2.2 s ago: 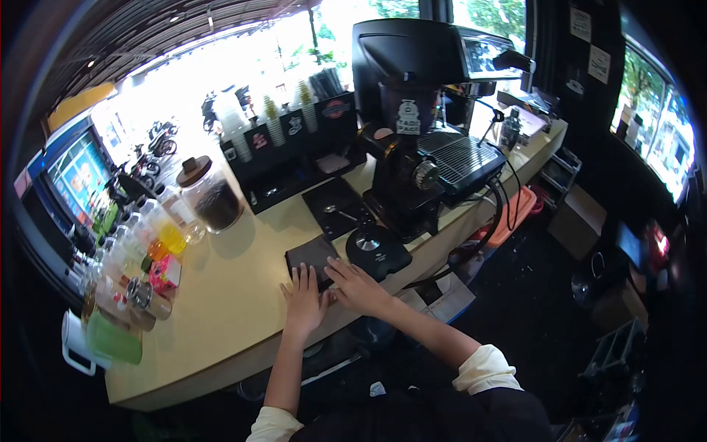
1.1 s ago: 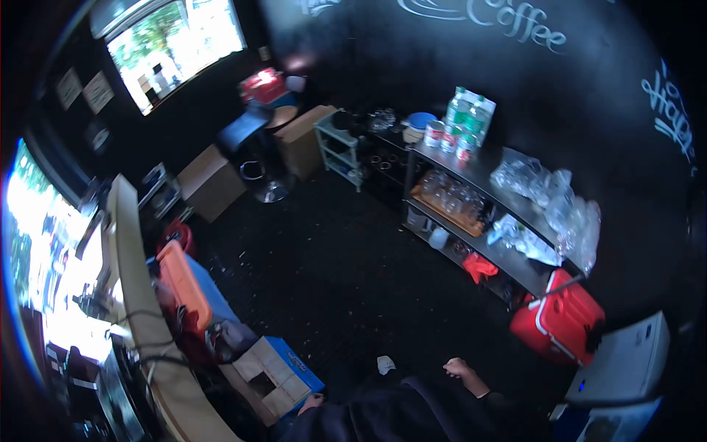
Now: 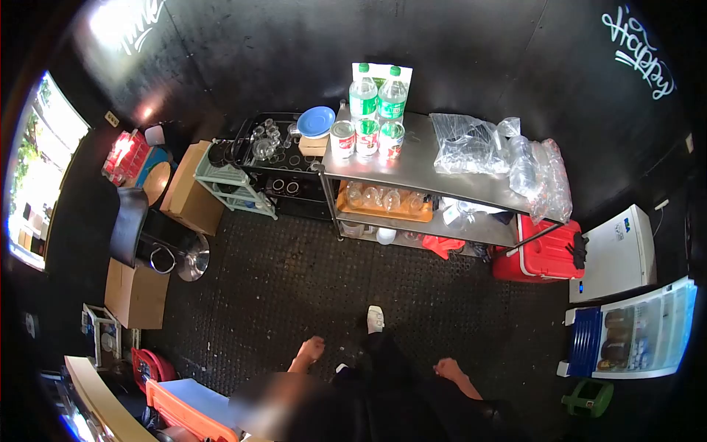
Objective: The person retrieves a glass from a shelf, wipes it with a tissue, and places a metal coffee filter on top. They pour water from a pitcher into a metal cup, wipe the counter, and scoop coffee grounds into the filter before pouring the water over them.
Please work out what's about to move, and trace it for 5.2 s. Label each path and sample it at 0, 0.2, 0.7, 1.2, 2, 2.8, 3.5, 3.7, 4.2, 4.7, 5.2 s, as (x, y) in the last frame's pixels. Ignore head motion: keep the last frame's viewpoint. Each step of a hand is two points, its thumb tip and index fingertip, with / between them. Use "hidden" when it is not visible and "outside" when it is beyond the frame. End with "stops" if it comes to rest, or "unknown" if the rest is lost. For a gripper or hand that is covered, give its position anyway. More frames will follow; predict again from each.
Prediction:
clear glass mug: hidden hidden hidden hidden hidden (374, 196) (361, 175) (405, 192) (567, 324) (595, 414) outside
left hand: (323, 342)/(322, 339) (333, 285)/(332, 276) (343, 215)/(341, 204) (343, 214)/(341, 204) (345, 214)/(343, 203) (377, 217)/(360, 187) (381, 214)/(372, 160) (409, 233)/(415, 171) (535, 351)/(568, 317) (572, 424)/(594, 413) outside
right hand: (432, 365)/(439, 369) (411, 304)/(422, 307) (354, 196)/(357, 191) (349, 172)/(353, 167) (355, 180)/(360, 179) (406, 206)/(393, 198) (394, 206)/(386, 199) (438, 214)/(430, 222) (581, 360)/(568, 363) (590, 439)/(584, 437) outside

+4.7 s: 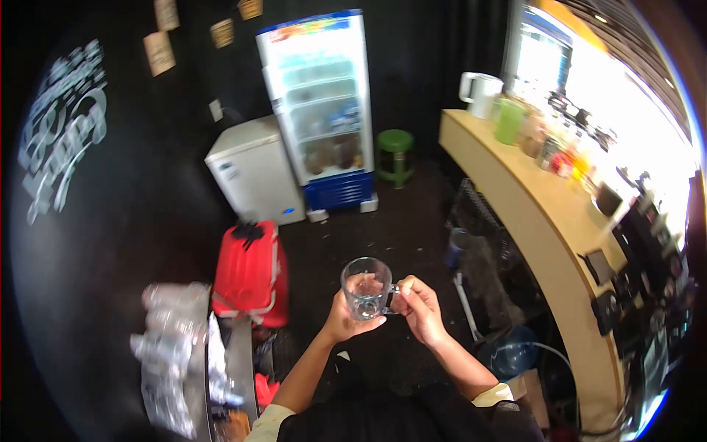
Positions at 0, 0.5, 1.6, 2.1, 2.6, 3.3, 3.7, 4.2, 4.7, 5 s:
clear glass mug: (367, 288) (438, 208) (582, 202) (585, 195) (575, 189) stops
pink tissue pack: (561, 165) (561, 165) (561, 165) (561, 165) (561, 165) (562, 166) (577, 182) stops
left hand: (383, 320)/(371, 274) (436, 241)/(446, 208) (575, 213)/(590, 205) (572, 182)/(579, 180) (566, 179)/(571, 177) (544, 167)/(546, 163) (568, 168)/(572, 167) (575, 179)/(580, 176) (569, 181)/(573, 177) (569, 183)/(573, 177)
right hand: (404, 285)/(401, 296) (463, 217)/(458, 225) (576, 215)/(585, 205) (575, 193)/(587, 197) (568, 195)/(580, 194) (571, 169)/(570, 167) (590, 183)/(589, 179) (586, 180)/(582, 176) (579, 180)/(581, 177) (576, 180)/(578, 177)

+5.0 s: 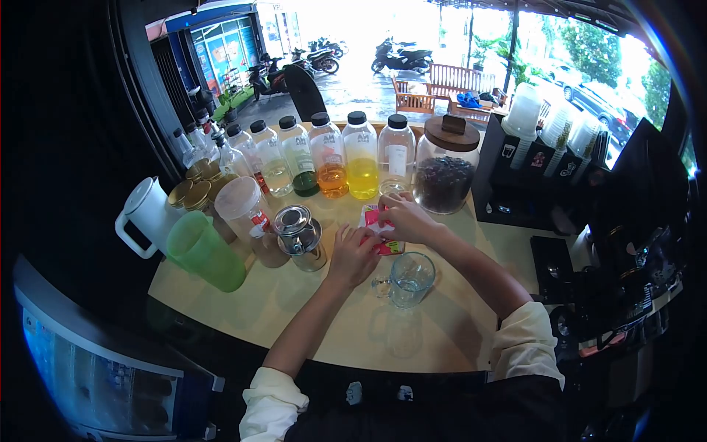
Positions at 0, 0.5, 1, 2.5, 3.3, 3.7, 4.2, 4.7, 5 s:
clear glass mug: (410, 280) (410, 280) (410, 280) (410, 280) (416, 295) (419, 311) (411, 280) (413, 299) (415, 308)
pink tissue pack: (382, 231) (387, 225) (370, 208) (364, 213) stops
white tissue: (380, 227) (385, 195) (427, 188) (488, 336) (418, 292) (437, 289) (404, 296) (436, 270) (436, 292)
left hand: (380, 255)/(379, 239) (383, 238)/(377, 219) (369, 201)/(362, 185) (459, 326)/(449, 307) (431, 295)/(417, 269) (420, 319)/(436, 282) (392, 274)/(411, 257) (399, 261)/(429, 265) (397, 266)/(437, 297)
right hand: (385, 233)/(383, 223) (391, 175)/(394, 171) (431, 147)/(432, 146) (507, 322)/(514, 318) (413, 303)/(424, 293) (437, 274)/(427, 261) (387, 337)/(391, 297) (402, 311)/(418, 268) (434, 263)/(430, 280)

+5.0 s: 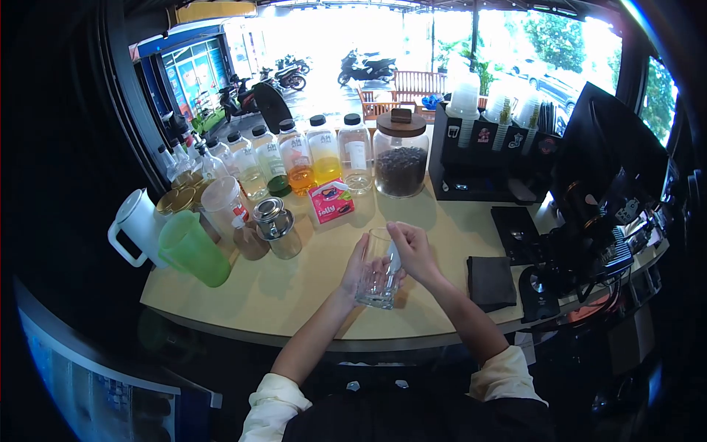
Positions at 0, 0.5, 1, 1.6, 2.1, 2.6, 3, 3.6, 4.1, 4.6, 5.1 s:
clear glass mug: (379, 269) (379, 274) (376, 274) (387, 264) (369, 254) (388, 267) (388, 268) (386, 283) (385, 276) (387, 283) (393, 259)
white tissue: (394, 250) (394, 261) (403, 258) (396, 244) (408, 250) (409, 253) (410, 255) (412, 260) (396, 253) (414, 229) (411, 243)
left hand: (359, 234)/(398, 258) (376, 279)/(391, 270) (357, 257)/(404, 260) (372, 243)/(392, 239) (354, 235)/(366, 235) (397, 258)/(384, 235) (404, 278)/(386, 231) (382, 283)/(404, 260) (378, 259)/(405, 254) (361, 249)/(408, 255) (360, 252)/(393, 257)
right hand: (388, 223)/(388, 241) (387, 237)/(387, 255) (404, 235)/(393, 250) (392, 242)/(387, 210) (418, 239)/(407, 230) (395, 229)/(397, 212) (391, 241)/(386, 241) (403, 235)/(400, 257) (399, 240)/(387, 236) (432, 215)/(417, 218) (422, 218)/(412, 243)

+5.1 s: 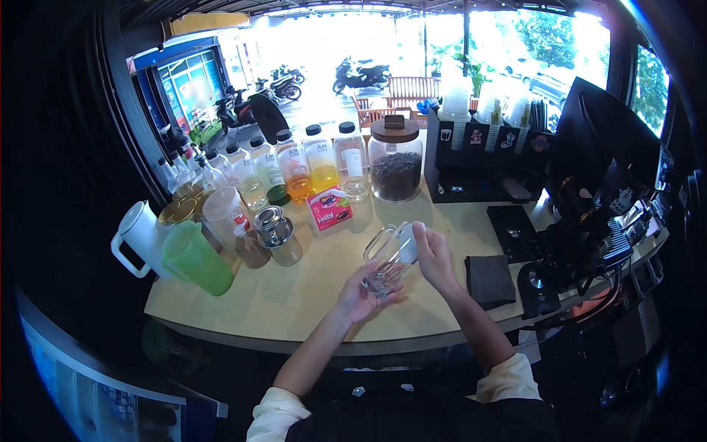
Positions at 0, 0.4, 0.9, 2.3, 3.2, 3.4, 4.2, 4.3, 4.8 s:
clear glass mug: (391, 261) (397, 265) (375, 257) (374, 242) (388, 244) stops
white tissue: (408, 244) (411, 246) (383, 230) (432, 260) (440, 253) (441, 267) (472, 309) (473, 306) (486, 305)
left hand: (358, 255)/(391, 259) (378, 261)/(389, 256) (371, 245)/(383, 238) (394, 248)/(364, 224) (428, 272)/(400, 235) (435, 257)/(433, 257) (465, 287)/(460, 286) (469, 292)/(465, 288) (462, 277)/(466, 283)
right hand: (417, 220)/(409, 244) (416, 219)/(412, 240) (385, 236)/(382, 221) (434, 242)/(423, 241) (452, 234)/(450, 233) (455, 250)/(452, 246) (474, 290)/(475, 268) (477, 287)/(475, 273) (514, 294)/(512, 290)

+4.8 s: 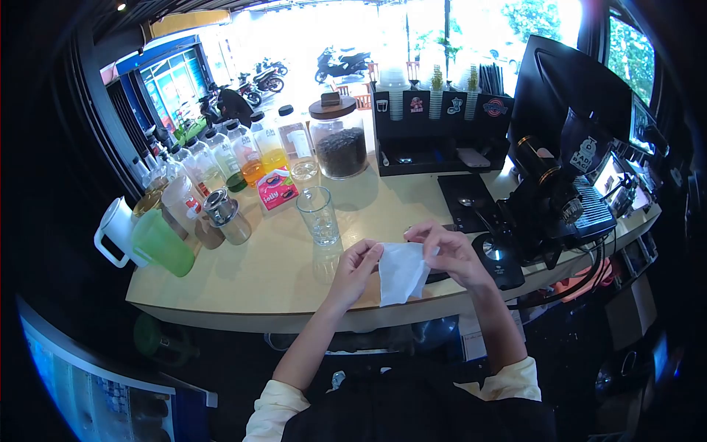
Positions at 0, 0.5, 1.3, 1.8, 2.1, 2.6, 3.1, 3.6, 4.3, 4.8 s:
white tissue: (401, 272) (404, 269) (398, 256) (409, 254) (422, 243) (376, 239) (402, 194) (414, 203) (450, 184) (445, 178)
left hand: (377, 243)/(384, 250) (380, 244)/(388, 249) (390, 237)/(389, 234) (403, 238)/(404, 236) (394, 241)/(394, 236) (370, 218)/(375, 221) (359, 239)/(351, 225) (349, 256)/(344, 242) (359, 259)/(356, 246) (350, 263)/(341, 247)
right hand: (427, 258)/(427, 254) (410, 253)/(418, 250) (417, 249)/(418, 236) (411, 249)/(407, 247) (433, 228)/(423, 233) (421, 260)/(424, 245) (411, 191)/(422, 173) (421, 200)/(426, 190) (466, 176)/(462, 170) (445, 184)/(447, 174)

